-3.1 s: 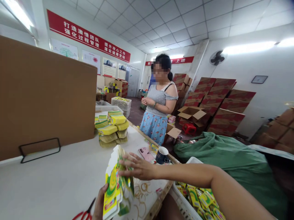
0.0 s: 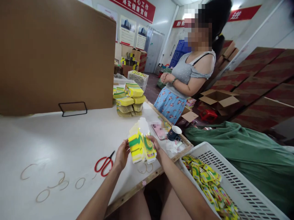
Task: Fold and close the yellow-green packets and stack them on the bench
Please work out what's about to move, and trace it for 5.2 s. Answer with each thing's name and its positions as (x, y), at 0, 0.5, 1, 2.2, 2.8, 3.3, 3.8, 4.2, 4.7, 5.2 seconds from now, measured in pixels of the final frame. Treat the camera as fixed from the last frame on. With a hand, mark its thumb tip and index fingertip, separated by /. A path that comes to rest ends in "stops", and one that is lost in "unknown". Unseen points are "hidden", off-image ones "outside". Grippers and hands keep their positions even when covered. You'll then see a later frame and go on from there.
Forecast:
stack of flat yellow-green packets: (141, 144) (142, 149) (154, 144) (150, 135) (144, 149) (145, 149) (143, 145) (152, 151) stops
yellow-green packet: hidden hidden hidden hidden hidden hidden (146, 146) (150, 158) (152, 180) (157, 187)
left hand: (128, 140)/(131, 140) (129, 140)/(128, 146) (122, 139)/(122, 144) (121, 144)/(122, 148) (145, 153)/(136, 140) (145, 154)/(136, 142) (147, 154)/(131, 144) (145, 159)/(146, 150) (145, 179)/(158, 173) (162, 190)/(160, 176)

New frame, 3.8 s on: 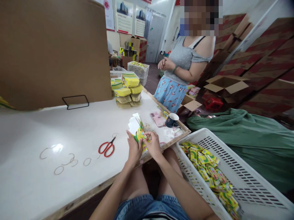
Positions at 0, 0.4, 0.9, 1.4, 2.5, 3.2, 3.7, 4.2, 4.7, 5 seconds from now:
yellow-green packet: (141, 131) (143, 140) (143, 157) (147, 161) (157, 174) (154, 171) (156, 169) (193, 149) hidden hidden
yellow-green packet: hidden hidden hidden hidden hidden hidden hidden (142, 133) (143, 136) (149, 145)
left hand: (142, 138)/(128, 131) (137, 140)/(140, 134) (136, 155)/(149, 152) (149, 162)/(151, 153) (157, 178)/(149, 157) (155, 170)/(151, 156) (158, 170)/(153, 156) (150, 156)/(146, 143) (145, 153)/(147, 145) (141, 148)/(143, 139)
right hand: (145, 139)/(145, 135) (149, 139)/(150, 138) (154, 155)/(155, 151) (152, 161)/(152, 149) (159, 163)/(158, 164) (157, 164)/(155, 157) (158, 163)/(157, 156) (188, 151)/(187, 144) (150, 138)/(151, 139) (157, 145)/(157, 146)

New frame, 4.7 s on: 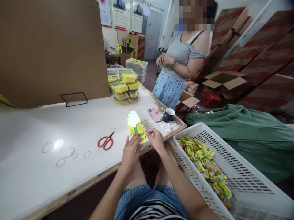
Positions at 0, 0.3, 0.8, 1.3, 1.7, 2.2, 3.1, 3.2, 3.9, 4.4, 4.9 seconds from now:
yellow-green packet: (138, 129) (143, 136) (144, 145) (145, 143) (152, 160) (150, 160) (154, 161) (176, 144) hidden hidden hidden
yellow-green packet: hidden hidden hidden hidden hidden hidden hidden (138, 127) (143, 127) (140, 143) (141, 143)
left hand: (141, 145)/(143, 137) (136, 139)/(139, 132) (142, 144)/(146, 140) (144, 147)/(133, 135) (151, 161)/(148, 149) (149, 158)/(146, 144) (153, 160)/(149, 145) (147, 151)/(145, 139) (140, 141)/(137, 131) (136, 144)/(141, 140) (142, 147)/(130, 133)
right hand: (145, 131)/(147, 132) (152, 136)/(152, 138) (149, 147)/(148, 149) (150, 146)/(150, 149) (153, 148)/(152, 151) (153, 150)/(148, 146) (157, 150)/(154, 146) (175, 140)/(173, 136) (151, 128)/(151, 130) (146, 144)/(145, 142) (146, 146)/(146, 141)

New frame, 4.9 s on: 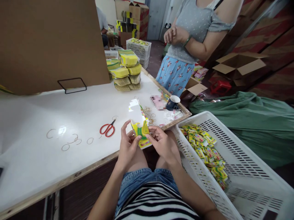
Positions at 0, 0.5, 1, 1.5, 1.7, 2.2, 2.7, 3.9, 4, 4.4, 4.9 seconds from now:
yellow-green packet: (142, 131) (148, 146) (148, 145) (149, 145) (150, 145) (209, 129) hidden hidden hidden hidden hidden
yellow-green packet: hidden hidden hidden hidden hidden (138, 114) (139, 116) (143, 130) (142, 131) (141, 132) (143, 134)
left hand: (142, 135)/(130, 121) (147, 147)/(138, 126) (148, 144)/(146, 133) (150, 144)/(147, 132) (150, 144)/(146, 131) (145, 130)/(144, 121) (143, 130)/(148, 129) (135, 128)/(140, 122) (133, 131)/(142, 125) (137, 132)/(141, 130) (142, 137)/(133, 122)
right hand: (147, 135)/(147, 129) (150, 134)/(150, 137) (148, 139)/(145, 131) (150, 140)/(149, 131) (150, 137)/(147, 131) (181, 126)/(181, 121) (147, 122)/(148, 122) (151, 127)/(152, 125) (149, 130)/(150, 128) (145, 134)/(145, 133) (147, 134)/(148, 123)

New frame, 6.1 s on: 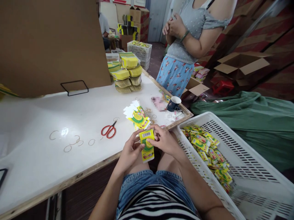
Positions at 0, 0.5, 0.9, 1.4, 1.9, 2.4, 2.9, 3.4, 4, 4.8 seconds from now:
yellow-green packet: (147, 145) (148, 144) (149, 143) (165, 129) hidden hidden hidden hidden hidden hidden
yellow-green packet: hidden hidden hidden hidden (139, 117) (146, 130) (141, 136) (143, 137) (148, 148) (147, 147)
left hand: (147, 144)/(145, 131) (147, 143)/(144, 130) (150, 143)/(147, 130) (149, 140)/(144, 127) (132, 120)/(130, 123) (137, 131)/(137, 132) (139, 140)/(144, 131) (144, 141)/(133, 127) (147, 148)/(143, 132) (146, 146)/(142, 134)
right hand: (149, 139)/(147, 132) (150, 139)/(148, 131) (150, 138)/(149, 129) (171, 127)/(170, 121) unknown

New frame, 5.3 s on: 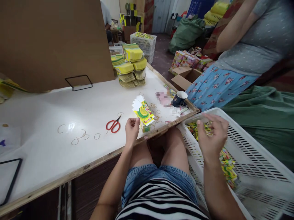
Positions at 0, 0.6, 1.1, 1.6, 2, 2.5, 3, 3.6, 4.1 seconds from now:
yellow-green packet: (144, 112) (152, 129) (148, 138) (148, 134) (148, 133) (153, 135) (154, 142) (152, 139) (202, 125)
left hand: (140, 118)/(137, 121) (148, 133)/(146, 133) (144, 140)/(148, 133) (149, 134)/(149, 132) (149, 133)/(147, 130) (151, 138)/(146, 125) (152, 141)/(149, 127) (152, 139)/(150, 127) (151, 128)/(148, 116)
right hand: (198, 121)/(200, 114) (156, 129)/(153, 125) (151, 136)/(149, 131) (151, 135)/(152, 138) (152, 135)/(152, 138) (158, 132)/(156, 124) (160, 129)/(156, 126) (156, 134)/(154, 126) (194, 122)/(199, 116)

